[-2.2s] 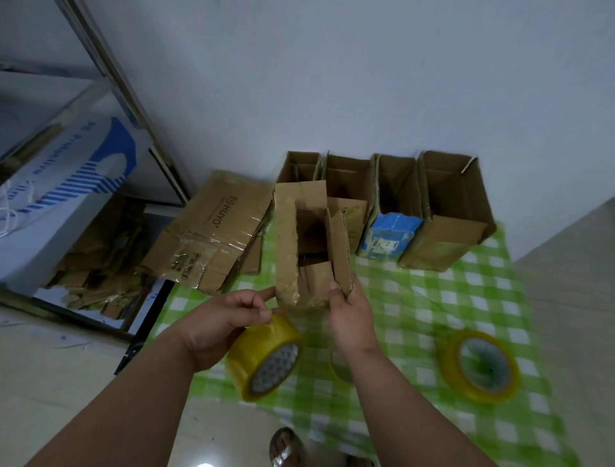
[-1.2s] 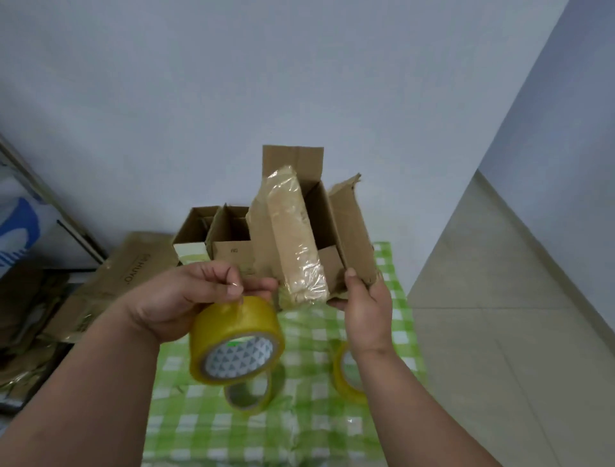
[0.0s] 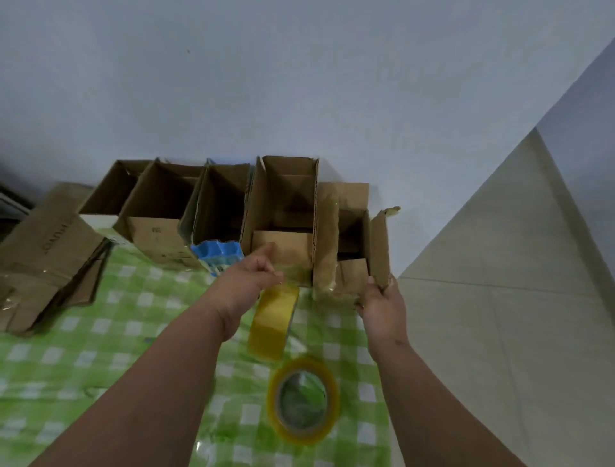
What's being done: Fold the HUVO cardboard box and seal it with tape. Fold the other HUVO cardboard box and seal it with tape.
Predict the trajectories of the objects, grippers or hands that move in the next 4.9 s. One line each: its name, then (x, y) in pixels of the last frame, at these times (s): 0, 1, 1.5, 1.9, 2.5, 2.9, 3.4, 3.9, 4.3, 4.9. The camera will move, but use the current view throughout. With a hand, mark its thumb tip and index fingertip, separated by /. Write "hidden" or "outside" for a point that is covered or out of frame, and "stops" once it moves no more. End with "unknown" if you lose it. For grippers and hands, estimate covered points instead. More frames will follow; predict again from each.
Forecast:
small open brown cardboard box: (352, 246) (338, 230) (339, 235) stops
yellow tape roll: (273, 322) (283, 309) (237, 326) (150, 380) outside outside (16, 327) (48, 292) (55, 294) outside
brown HUVO cardboard box: (46, 255) (46, 255) (46, 255) (46, 255) (46, 255) (46, 255) (46, 255) (49, 253) (13, 242) outside
left hand: (282, 275)/(271, 279) (271, 280)/(264, 288) (214, 286)/(212, 299) (133, 331)/(126, 342) outside outside outside (6, 342)/(10, 292) outside outside
right hand: (370, 276)/(369, 268) (347, 278)/(369, 255) (316, 307)/(316, 291) (137, 333)/(162, 306) outside outside (19, 293)/(7, 302) (55, 278)/(44, 281) (67, 273)/(57, 278) (8, 257)/outside

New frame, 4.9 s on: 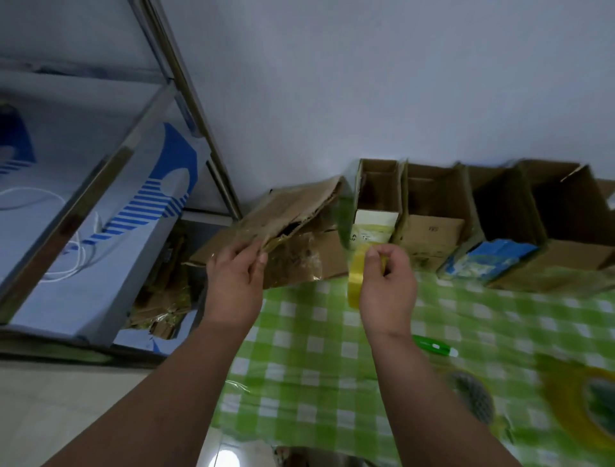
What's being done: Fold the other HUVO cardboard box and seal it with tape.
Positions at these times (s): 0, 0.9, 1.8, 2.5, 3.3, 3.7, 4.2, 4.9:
yellow tape roll: (361, 276) (397, 294) (443, 351) (436, 318) (446, 365) (439, 352) (447, 337) (452, 326)
brown HUVO cardboard box: (274, 220) (269, 257) (325, 328) (352, 333) (354, 340) (354, 342) (353, 330) (356, 328)
left hand: (258, 255)/(259, 242) (145, 273)/(151, 258) (221, 305)/(235, 301) (271, 316)/(274, 293) (310, 328)/(301, 299) (327, 405)/(332, 348) (304, 334)/(281, 256) (297, 316)/(295, 294)
right hand: (372, 248)/(367, 253) (414, 250)/(402, 253) (431, 289)/(432, 294) (405, 312)/(424, 302) (398, 329)/(435, 303) (397, 323)/(436, 307) (456, 303)/(461, 303) (411, 326)/(454, 308)

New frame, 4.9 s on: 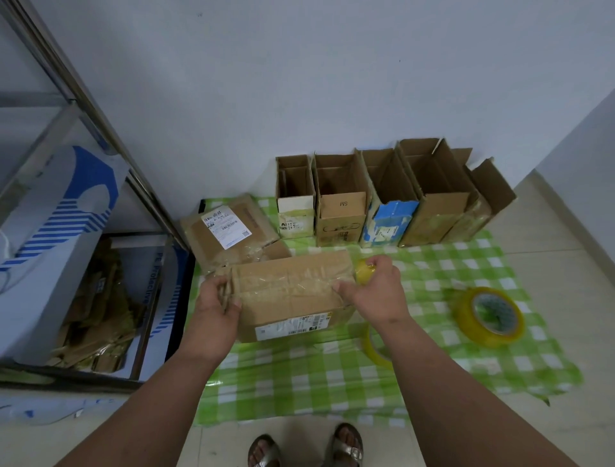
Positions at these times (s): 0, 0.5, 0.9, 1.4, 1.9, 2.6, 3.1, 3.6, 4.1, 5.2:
yellow tape roll: (365, 274) (387, 255) (297, 249) (254, 271) (245, 273) (273, 271) (320, 264) (312, 266) (337, 269) (332, 271)
left hand: (235, 296)/(230, 278) (234, 299)/(226, 281) (226, 285)/(233, 271) (246, 267)/(237, 249) (215, 257)/(216, 267) (190, 283)/(194, 281) (179, 287)/(184, 285) (175, 288)/(190, 281) (185, 296)/(193, 288) (205, 311)/(202, 314)
right hand: (334, 282)/(366, 261) (396, 242)/(390, 229) (309, 219)/(299, 223) (245, 250)/(240, 253) (242, 288)/(244, 243) (262, 285)/(282, 270) (302, 279)/(307, 252) (310, 287)/(320, 264) (314, 253)/(337, 260) (296, 255)/(306, 240)

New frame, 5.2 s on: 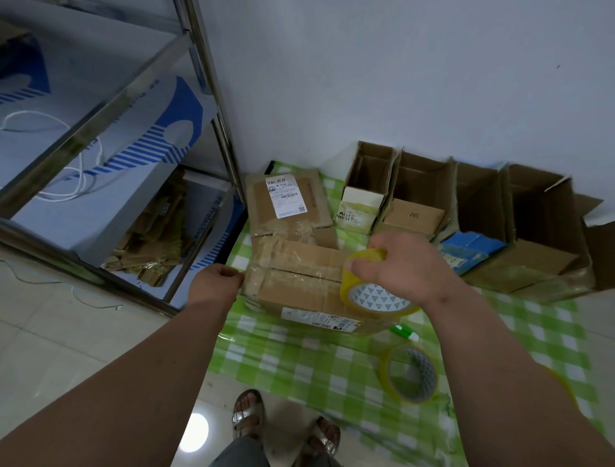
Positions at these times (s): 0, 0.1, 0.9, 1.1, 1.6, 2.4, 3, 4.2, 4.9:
yellow tape roll: (378, 286) (379, 286) (380, 281) (378, 282) (379, 282) (457, 292) (433, 304) (429, 319) (412, 364)
brown HUVO cardboard box: (312, 286) (312, 286) (322, 281) (319, 280) (329, 284) (351, 286) (351, 282) (329, 284) (325, 265)
left hand: (241, 272)/(238, 273) (239, 270)/(242, 273) (262, 247)/(253, 270) (253, 249)/(243, 266) (309, 261)/(296, 229) (316, 263)/(294, 227) (320, 259)/(294, 225) (271, 262)/(249, 260) (282, 204)/(246, 195)
right hand: (346, 256)/(361, 243) (346, 257)/(362, 248) (376, 266)/(379, 257) (393, 265)/(379, 255) (385, 255)/(393, 277) (430, 255)/(445, 272) (407, 273)/(423, 283) (410, 286)/(418, 297) (394, 317)/(402, 330)

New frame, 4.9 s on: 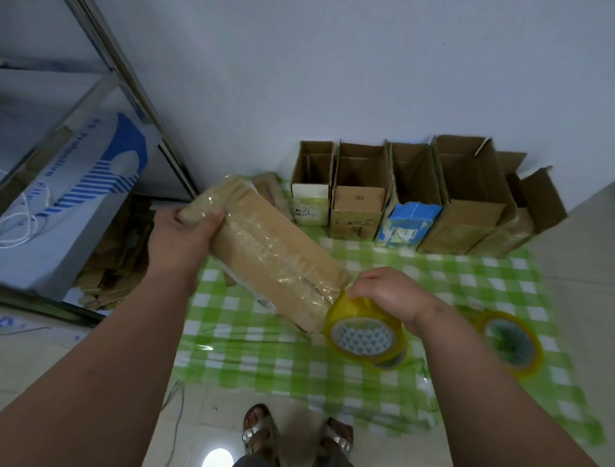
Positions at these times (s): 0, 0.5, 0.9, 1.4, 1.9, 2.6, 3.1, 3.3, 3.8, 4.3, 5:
yellow tape roll: (364, 329) (303, 350) (306, 348) (308, 359) (311, 362) (312, 357) (311, 361) stops
brown HUVO cardboard box: (269, 255) (278, 252) stops
green utility knife: (362, 297) (362, 297) (362, 297) (362, 297) (362, 297) (352, 297) (361, 308) (362, 302) (348, 313) (326, 331) (313, 330)
left hand: (220, 207)/(189, 206) (285, 277)/(241, 241) (286, 276)/(273, 242) (286, 276)/(261, 240) (296, 323)/(292, 326) (297, 328)/(299, 324) (296, 336)/(297, 329) (296, 336)/(297, 330) (295, 337)/(298, 333) (297, 335)/(302, 334) (298, 332)/(302, 332)
right hand: (342, 290)/(351, 300) (308, 339)/(307, 329) (305, 345)/(305, 345) (307, 345)/(315, 364) (309, 341)/(324, 360) (362, 305)/(349, 285) (369, 305)/(358, 295) (370, 300)/(364, 291) (350, 316)/(344, 306) (320, 335)/(311, 327) (308, 327)/(300, 328)

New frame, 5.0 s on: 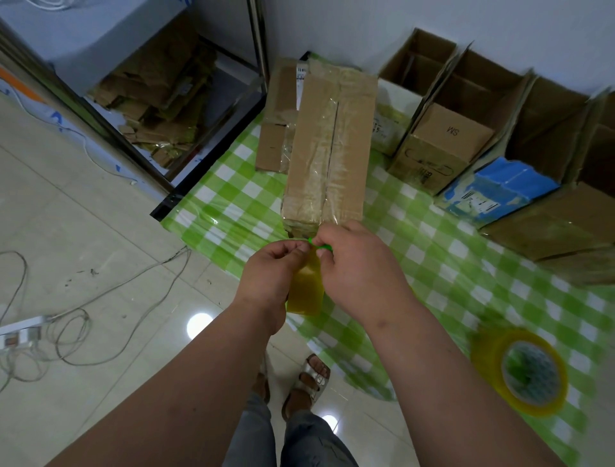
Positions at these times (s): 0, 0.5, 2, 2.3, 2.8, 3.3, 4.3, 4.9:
yellow tape roll: (305, 283) (302, 282) (310, 297) (311, 298) (311, 291) (333, 290) (327, 294) (327, 294)
green utility knife: (324, 247) (353, 251) (393, 255) stops
left hand: (307, 246)/(310, 250) (301, 247)/(304, 249) (309, 265)/(300, 238) (311, 271)/(319, 256) (298, 256)/(300, 265) (275, 252)/(261, 226) (305, 224)/(300, 175) (272, 239)/(248, 187)
right hand: (320, 245)/(311, 241) (352, 249)/(343, 247) (322, 259)/(322, 272) (325, 260)/(327, 277) (307, 273)/(327, 241) (299, 313)/(305, 277) (322, 222)/(340, 182) (297, 307)/(320, 301)

